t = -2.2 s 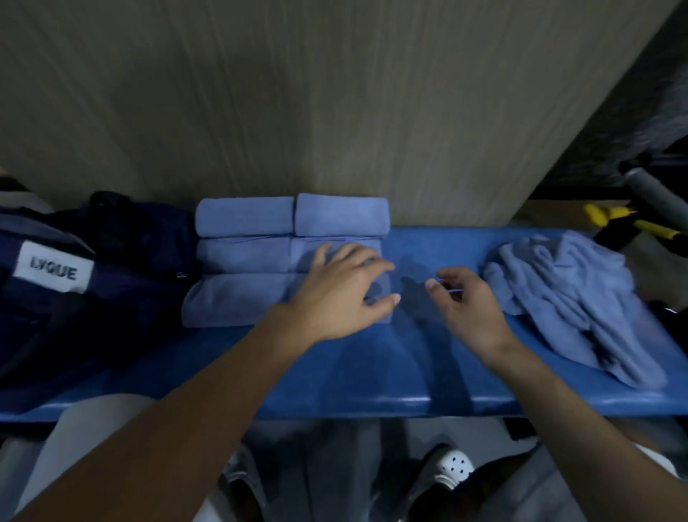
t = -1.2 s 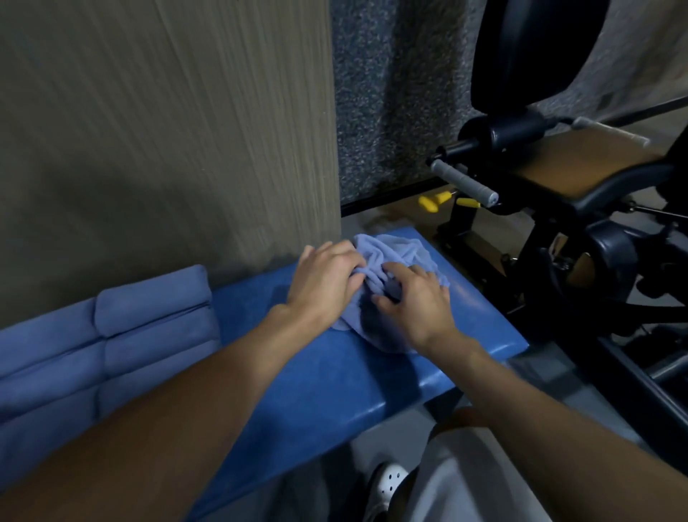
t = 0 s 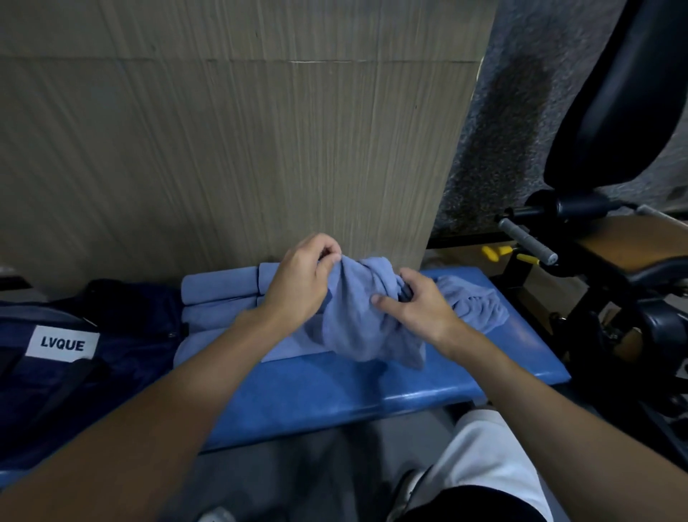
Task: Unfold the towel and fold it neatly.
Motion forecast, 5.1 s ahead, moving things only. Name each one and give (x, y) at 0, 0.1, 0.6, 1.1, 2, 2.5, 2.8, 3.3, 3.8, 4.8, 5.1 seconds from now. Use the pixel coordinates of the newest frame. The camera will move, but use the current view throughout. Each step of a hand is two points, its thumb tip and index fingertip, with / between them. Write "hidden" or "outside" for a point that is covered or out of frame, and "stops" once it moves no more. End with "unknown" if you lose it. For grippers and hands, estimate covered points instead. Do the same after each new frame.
blue towel: (363, 312) (364, 323) (355, 388) (365, 387) (365, 383) (362, 368) (358, 363) (352, 357) (347, 355) (360, 313) (364, 295)
left hand: (329, 255)/(334, 260) (324, 262)/(327, 270) (307, 371)/(302, 365) (350, 404)/(329, 405) (354, 296)/(358, 296) (359, 303)/(357, 289) (337, 285)/(342, 286) (274, 266)/(278, 262) (278, 278)/(285, 258) (262, 239)/(267, 212) (267, 230)/(274, 218)
right hand: (373, 297)/(384, 291) (374, 305)/(396, 304) (383, 377)/(392, 377) (372, 401)/(375, 384) (357, 326)/(366, 323) (373, 291)/(363, 288) (374, 302)/(377, 273) (425, 300)/(432, 285) (443, 306)/(436, 294) (452, 251)/(454, 240) (462, 237)/(460, 225)

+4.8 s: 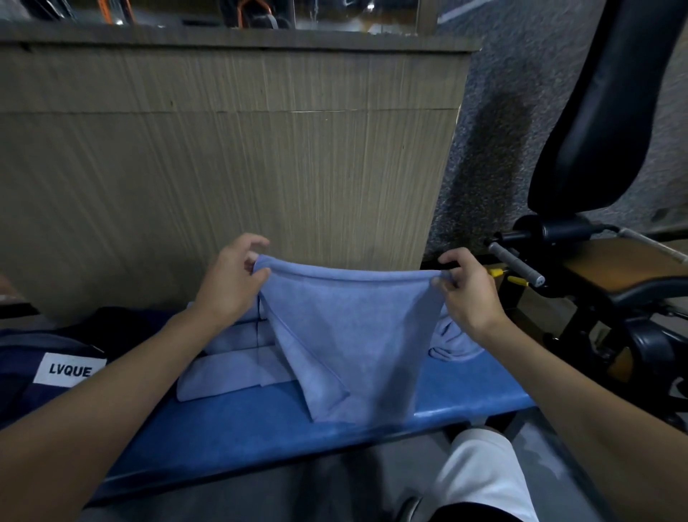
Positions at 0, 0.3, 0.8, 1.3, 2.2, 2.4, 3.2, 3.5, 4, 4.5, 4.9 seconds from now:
blue towel: (355, 336) (359, 318) (364, 318) (372, 315) (384, 281) (385, 348) (376, 395) (375, 394) (375, 392) (373, 384) (376, 378)
left hand: (265, 268)/(269, 244) (269, 260)/(276, 249) (272, 259)/(276, 248) (286, 255)/(287, 256) (298, 231)/(304, 230) (299, 322)/(308, 334) (322, 347)/(321, 357) (332, 326)/(327, 329) (328, 330)/(335, 319) (333, 314)/(330, 303) (325, 313)/(325, 308)
right hand: (438, 277)/(440, 267) (447, 264)/(445, 253) (461, 262)/(459, 258) (471, 257)/(470, 268) (500, 235)/(483, 251) (480, 325)/(468, 345) (442, 369)/(447, 387) (430, 348)/(433, 349) (430, 343)/(429, 346) (432, 336)/(430, 332) (449, 332)/(452, 335)

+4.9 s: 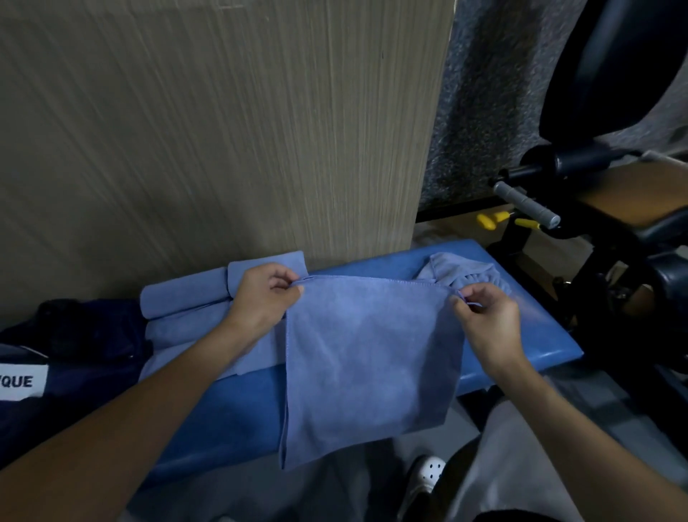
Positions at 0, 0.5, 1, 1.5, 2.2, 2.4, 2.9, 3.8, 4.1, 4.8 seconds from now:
blue towel: (369, 361) (364, 362) (371, 359) (379, 359) (371, 347) (366, 340) (378, 328) (374, 309) (401, 292) (421, 377)
left hand: (301, 287)/(298, 281) (269, 291)/(276, 280) (266, 282)/(286, 262) (263, 277)/(292, 283) (256, 267)/(260, 260) (254, 255)/(256, 247) (251, 256)/(276, 247) (246, 223)/(252, 222) (276, 210)/(272, 212) (316, 387)/(315, 390)
right hand: (455, 296)/(458, 300) (480, 284)/(474, 289) (500, 271)/(492, 275) (509, 260)/(504, 259) (499, 259)/(508, 270) (499, 261)/(512, 267) (513, 243)/(529, 245) (515, 225)/(520, 233) (537, 192)/(538, 194) (540, 398)/(542, 403)

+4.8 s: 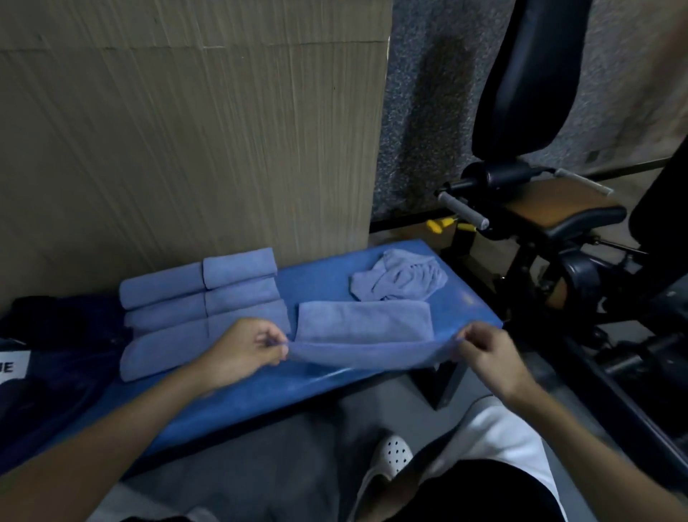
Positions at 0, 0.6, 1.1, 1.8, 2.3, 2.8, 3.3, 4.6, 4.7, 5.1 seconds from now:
blue towel: (368, 336) (369, 341) (368, 335) (375, 321) (379, 319) (375, 300) (375, 304) (391, 304) stops
left hand: (284, 349)/(283, 350) (303, 319)/(304, 318) (309, 313)/(312, 315) (319, 297)/(319, 300) (349, 314)/(356, 310) (359, 313)/(362, 292) (360, 323)/(361, 299) (372, 318)/(367, 291) (391, 316)/(390, 287) (403, 325)/(405, 298)
right hand: (456, 346)/(456, 348) (451, 342)/(448, 344) (436, 328)/(437, 330) (440, 313)/(440, 317) (411, 318)/(414, 312) (392, 303)/(391, 289) (391, 310)/(389, 294) (410, 306)/(416, 287) (418, 307)/(435, 290) (441, 320)/(457, 329)

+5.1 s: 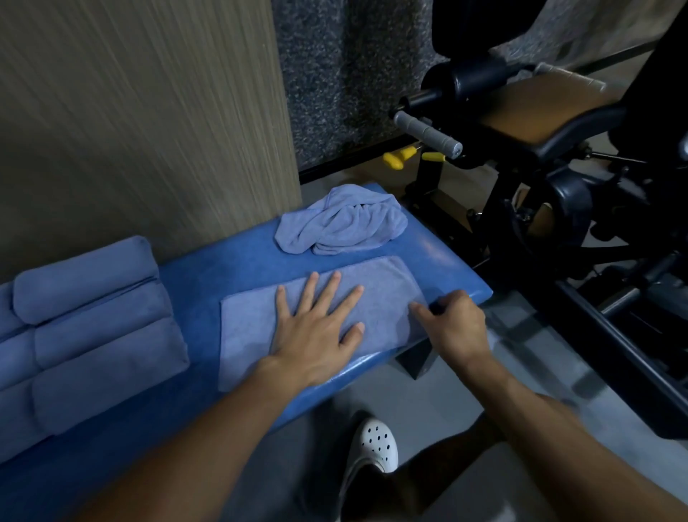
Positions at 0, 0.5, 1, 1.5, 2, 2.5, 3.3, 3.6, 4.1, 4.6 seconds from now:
blue towel: (323, 320) (319, 322) (306, 318) (296, 319) (307, 363) (307, 364) (309, 359) (329, 320) (322, 330) (321, 345)
left hand: (358, 323)/(357, 280) (371, 255)/(359, 286) (343, 275)/(334, 276) (330, 279)/(339, 255) (298, 296)/(276, 279) (312, 314)/(310, 277) (305, 301)/(311, 269) (301, 273)/(303, 263) (294, 304)/(301, 270) (307, 315)/(315, 301)
right hand: (411, 303)/(434, 311) (385, 308)/(388, 306) (363, 302)/(376, 296) (331, 334)/(341, 302) (356, 332)/(342, 305) (325, 336)/(346, 306) (349, 302)/(354, 287) (357, 268)/(358, 256) (350, 303)/(354, 277) (345, 302)/(342, 283)

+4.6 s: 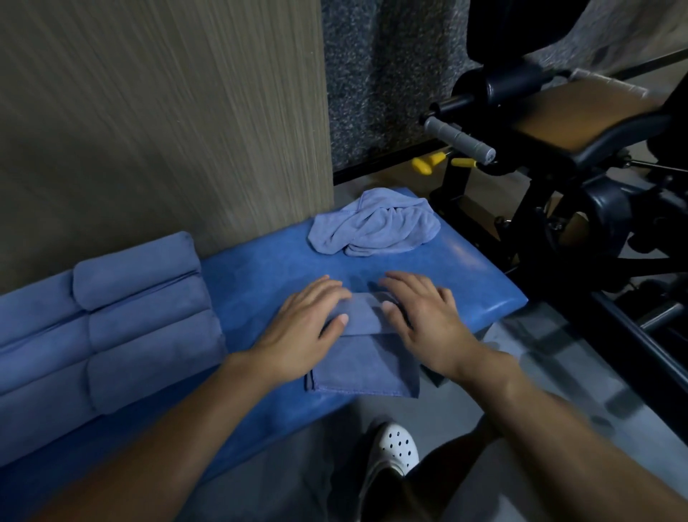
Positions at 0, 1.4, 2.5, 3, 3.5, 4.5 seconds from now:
blue towel: (362, 342) (361, 325) (300, 313) (67, 340) (37, 356) (13, 360)
left hand: (343, 313)/(349, 301) (337, 324)/(342, 302) (266, 319)/(233, 280) outside (0, 379)/outside (243, 277)/(232, 270)
right hand: (382, 302)/(377, 283) (380, 299)/(394, 311) (320, 302)/(331, 279) (94, 333)/(108, 295) (32, 355)/(70, 324) (298, 281)/(307, 281)

